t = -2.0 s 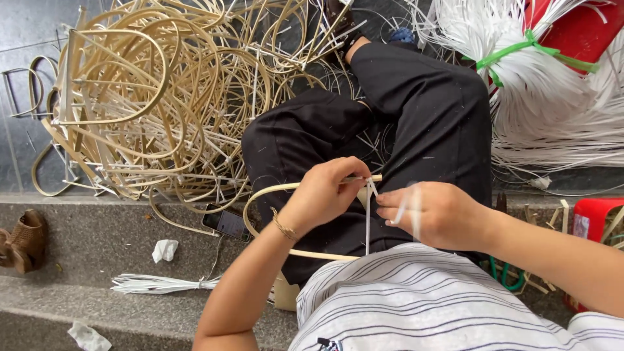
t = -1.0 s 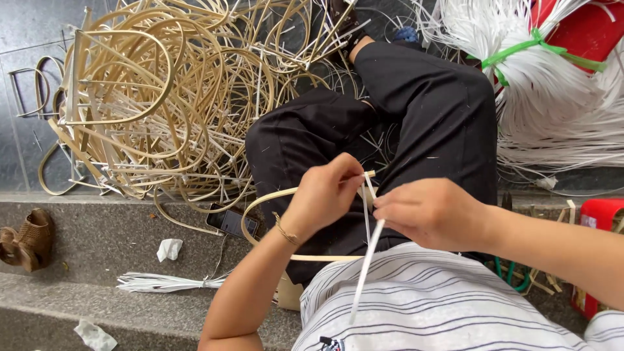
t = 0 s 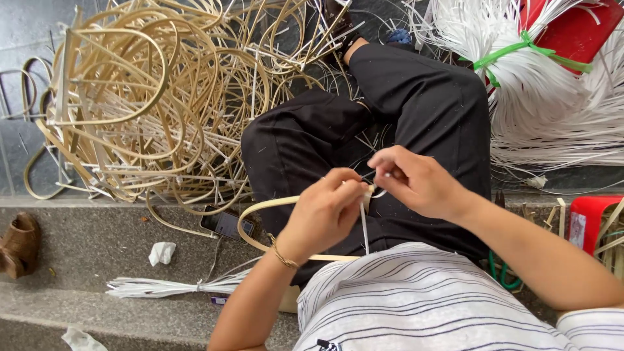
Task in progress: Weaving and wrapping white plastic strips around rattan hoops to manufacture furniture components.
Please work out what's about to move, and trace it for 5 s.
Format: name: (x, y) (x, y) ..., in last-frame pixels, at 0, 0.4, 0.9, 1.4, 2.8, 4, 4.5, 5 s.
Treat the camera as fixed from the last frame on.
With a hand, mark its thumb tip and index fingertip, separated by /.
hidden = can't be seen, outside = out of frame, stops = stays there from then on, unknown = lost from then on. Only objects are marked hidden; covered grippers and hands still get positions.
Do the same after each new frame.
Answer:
rattan hoop with white-wrapped crossbar: (294, 226) (295, 228) (297, 227) (300, 229) (298, 215) (368, 87) (361, 85) (116, 94)
white plastic strip: (378, 191) (368, 193) (373, 174) (347, 165) (299, 209) (381, 135) hidden hidden
green-handled scissors: (504, 259) (504, 259) (504, 259) (504, 259) (494, 215) (442, 236) (533, 197) (503, 243)
left hand: (362, 198)/(364, 192) (364, 196)/(358, 194) (370, 195)/(359, 190) (359, 195)/(363, 190) (332, 169)/(336, 162) (345, 184)/(345, 180) (271, 158)/(269, 154) (170, 166)/(132, 160)
right hand: (378, 176)/(375, 160) (372, 191)/(375, 171) (370, 175)/(366, 177) (373, 186)/(355, 176) (485, 233)/(505, 217) (427, 253)/(435, 201) (498, 216)/(540, 194) (494, 227)/(512, 214)

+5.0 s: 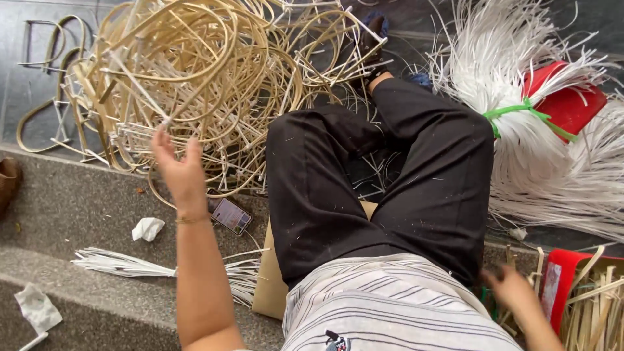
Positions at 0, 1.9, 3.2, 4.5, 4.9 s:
bunch of U-shaped rattan strips: hidden outside (365, 89) (351, 165) (343, 165)
left hand: (199, 139)/(165, 126) (335, 164)/(326, 136) (366, 98)/(367, 113) (295, 172)/(298, 165) (316, 189)/(301, 150)
right hand: (483, 272)/(501, 262) (449, 21)/(457, 22) outside (355, 172)/(353, 151) (360, 183)/(361, 143)

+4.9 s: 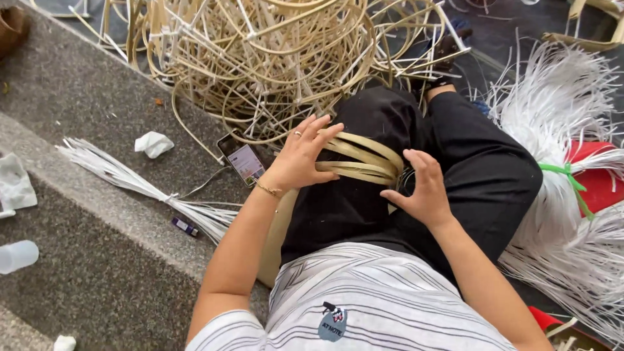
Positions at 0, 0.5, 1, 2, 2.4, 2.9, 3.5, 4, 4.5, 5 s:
bunch of U-shaped rattan strips: (361, 161) (361, 142) (342, 140) stops
U-shaped rattan strip: hidden hidden (310, 181) (360, 239) (369, 230) (367, 210) (391, 194) (383, 193) (395, 195) (396, 195)
short rattan crossbar stick: hidden hidden hidden (516, 338) (542, 320) (476, 217) (427, 226) (422, 227) (434, 225) (434, 226)
left hand: (334, 178)/(339, 129) (363, 160)/(365, 154) (253, 118)/(258, 97) (419, 163)/(438, 147) (423, 161)/(449, 144) (408, 150)/(424, 138) (457, 187)/(475, 181) (453, 189)/(465, 187) (452, 194)/(457, 189) (441, 189)/(444, 184)
right hand: (383, 192)/(407, 152) (409, 183)/(413, 167) (361, 216)/(355, 182) (493, 342)/(494, 350) (552, 313)/(551, 306) (483, 215)/(467, 216) (431, 210)/(421, 217) (424, 213)/(417, 218) (426, 208)/(420, 209) (561, 207)/(563, 207)

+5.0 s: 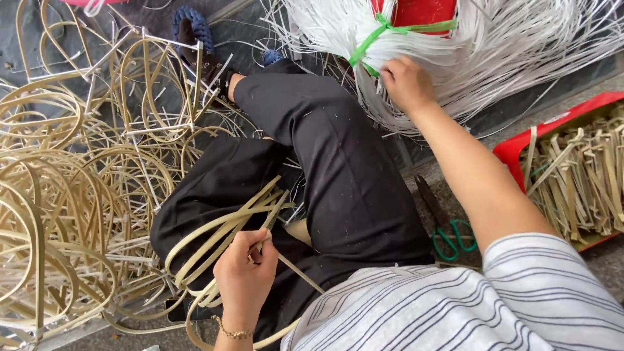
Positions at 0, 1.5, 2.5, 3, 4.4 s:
U-shaped rattan strip: (234, 312) (229, 322) (223, 337) (223, 336) (227, 341)
short rattan crossbar stick: (295, 269) (289, 275) (285, 288) (283, 288) (289, 291)
white plastic strip: hidden (273, 175) (305, 228) (240, 206) (225, 194)
left hand: (268, 239)/(264, 236) (260, 240)/(255, 234) (268, 256)/(267, 248) (265, 259)/(265, 250) (268, 267)/(268, 255)

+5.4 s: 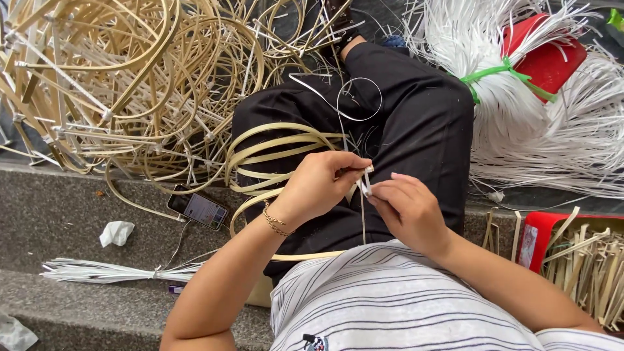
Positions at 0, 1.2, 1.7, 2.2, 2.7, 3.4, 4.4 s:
U-shaped rattan strip: (283, 220) (283, 231) (281, 223) (281, 223) (279, 228) (286, 220) (294, 236)
short rattan crossbar stick: (363, 210) (370, 215) (356, 213) (349, 210) (359, 214) (360, 206) (355, 183)
white plastic strip: (353, 112) (358, 150) (343, 189) (438, 156) (404, 137) (392, 158) (422, 138)
left hand: (361, 176)/(368, 167) (365, 195)/(364, 191) (347, 185)/(348, 181) (338, 177)/(337, 174) (353, 177)/(346, 173) (350, 182)/(353, 170) (319, 152)/(325, 151)
right hand: (369, 200)/(370, 192) (368, 169)/(381, 173) (352, 191)/(354, 186) (537, 157)/(518, 156) (374, 159)/(380, 180) (365, 231)/(357, 219) (367, 180)/(342, 172)

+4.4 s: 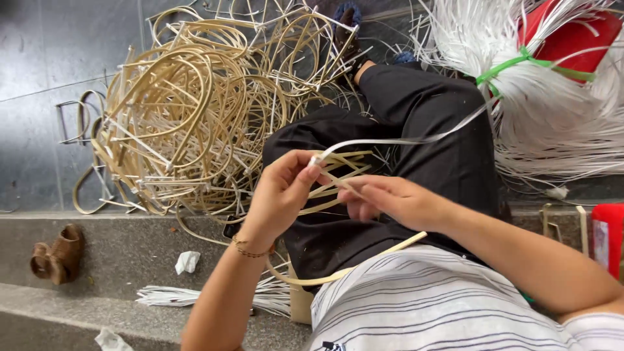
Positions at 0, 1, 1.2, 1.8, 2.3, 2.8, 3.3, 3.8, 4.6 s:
U-shaped rattan strip: (307, 249) (312, 250) (289, 246) (306, 251) stops
short rattan crossbar stick: (359, 193) (387, 173) (337, 156) (377, 218) (384, 224) (398, 228) (387, 207) (379, 190) (382, 202)
white plastic strip: (409, 140) (436, 155) (449, 144) (336, 200) (333, 186) (334, 188) (346, 168) (342, 238) (348, 224)
left hand: (317, 170)/(325, 169) (331, 174)/(318, 174) (289, 165)/(275, 170) (323, 219)/(315, 213) (320, 219)/(320, 212) (325, 218)/(323, 213) (330, 214)/(328, 213) (322, 196)/(316, 200) (325, 205)/(311, 205)
right hand: (370, 188)/(348, 185) (393, 208)/(384, 200) (543, 172)/(530, 163) (339, 197)/(347, 204) (337, 185)/(336, 197) (338, 194)/(334, 208) (349, 177)/(345, 179) (352, 244)/(351, 254) (357, 222)/(336, 212)

